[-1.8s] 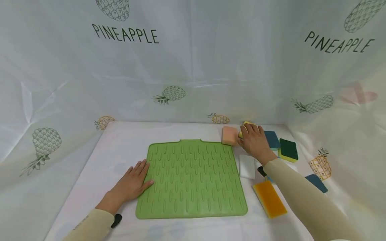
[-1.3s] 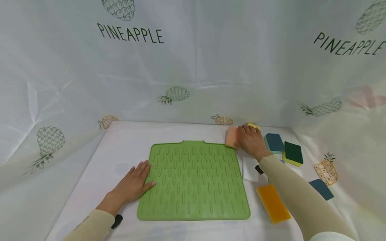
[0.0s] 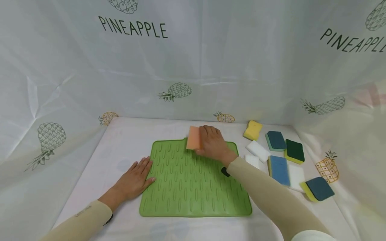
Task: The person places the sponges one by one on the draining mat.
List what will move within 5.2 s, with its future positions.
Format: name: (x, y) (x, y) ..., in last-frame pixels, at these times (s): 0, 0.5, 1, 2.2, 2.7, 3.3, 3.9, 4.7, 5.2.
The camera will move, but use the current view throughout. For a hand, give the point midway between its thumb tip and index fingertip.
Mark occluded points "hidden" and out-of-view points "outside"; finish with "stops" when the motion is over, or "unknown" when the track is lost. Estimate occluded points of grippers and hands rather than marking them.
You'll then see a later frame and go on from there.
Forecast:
peach sponge: (194, 138) (168, 148) (163, 151) stops
right hand: (199, 139) (171, 149) (166, 152) (183, 138) (244, 127) (262, 132) (262, 132) (262, 130) (260, 132)

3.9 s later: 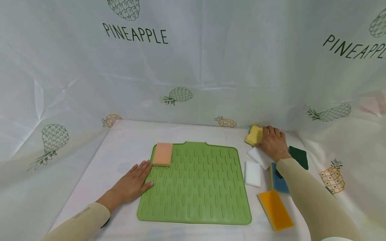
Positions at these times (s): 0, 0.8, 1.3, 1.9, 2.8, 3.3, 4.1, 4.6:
yellow wavy sponge: (255, 136) (254, 135) (255, 135) (252, 133) (229, 142) (214, 147) (188, 153) (182, 154)
right hand: (264, 137) (264, 135) (262, 138) (259, 136) (235, 144) (219, 149) (190, 153) (184, 154)

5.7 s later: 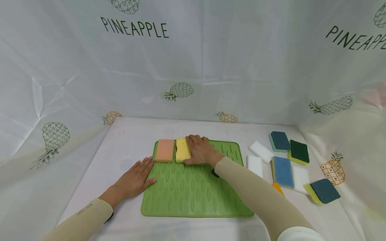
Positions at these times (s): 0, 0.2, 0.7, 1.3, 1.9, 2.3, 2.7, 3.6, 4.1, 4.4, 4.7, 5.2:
blue and teal sponge: (279, 141) (279, 141) (279, 141) (279, 141) (279, 141) (279, 141) (283, 142) (284, 142) (273, 137) (265, 137) (253, 137) (231, 140)
right hand: (184, 150) (185, 150) (189, 145) (224, 135) (277, 132) (291, 143) (290, 143) (290, 144) (279, 139) (271, 138) (258, 139) (235, 142)

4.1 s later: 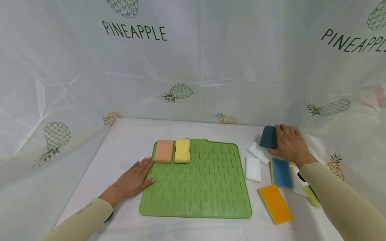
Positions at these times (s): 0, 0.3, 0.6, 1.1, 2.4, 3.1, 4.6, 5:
blue and teal sponge: (270, 137) (262, 138) (250, 138) (229, 141) (200, 150) hidden (199, 150) (199, 150)
right hand: (278, 140) (269, 139) (257, 140) (234, 143) (202, 150) unknown

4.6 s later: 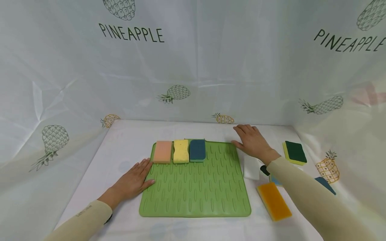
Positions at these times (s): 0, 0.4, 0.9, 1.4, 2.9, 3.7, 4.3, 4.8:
dark green and yellow sponge: (295, 153) (295, 153) (295, 153) (294, 153) (291, 146) (260, 140) (241, 140) (225, 145)
right hand: (236, 136) (268, 137) (301, 150) (306, 155) (298, 150) (266, 142) (245, 142) (228, 146)

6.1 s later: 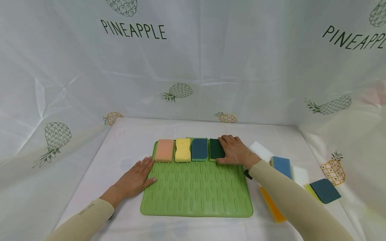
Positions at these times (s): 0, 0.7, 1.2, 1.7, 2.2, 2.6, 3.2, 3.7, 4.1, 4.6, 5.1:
white foam sponge: (254, 169) (254, 169) (254, 169) (254, 169) (254, 169) (254, 168) (255, 167) (253, 154) (241, 151) (233, 150) (231, 151)
right hand: (219, 150) (219, 149) (230, 139) (252, 147) (259, 162) (260, 164) (258, 169) (257, 157) (243, 152) (234, 151) (233, 152)

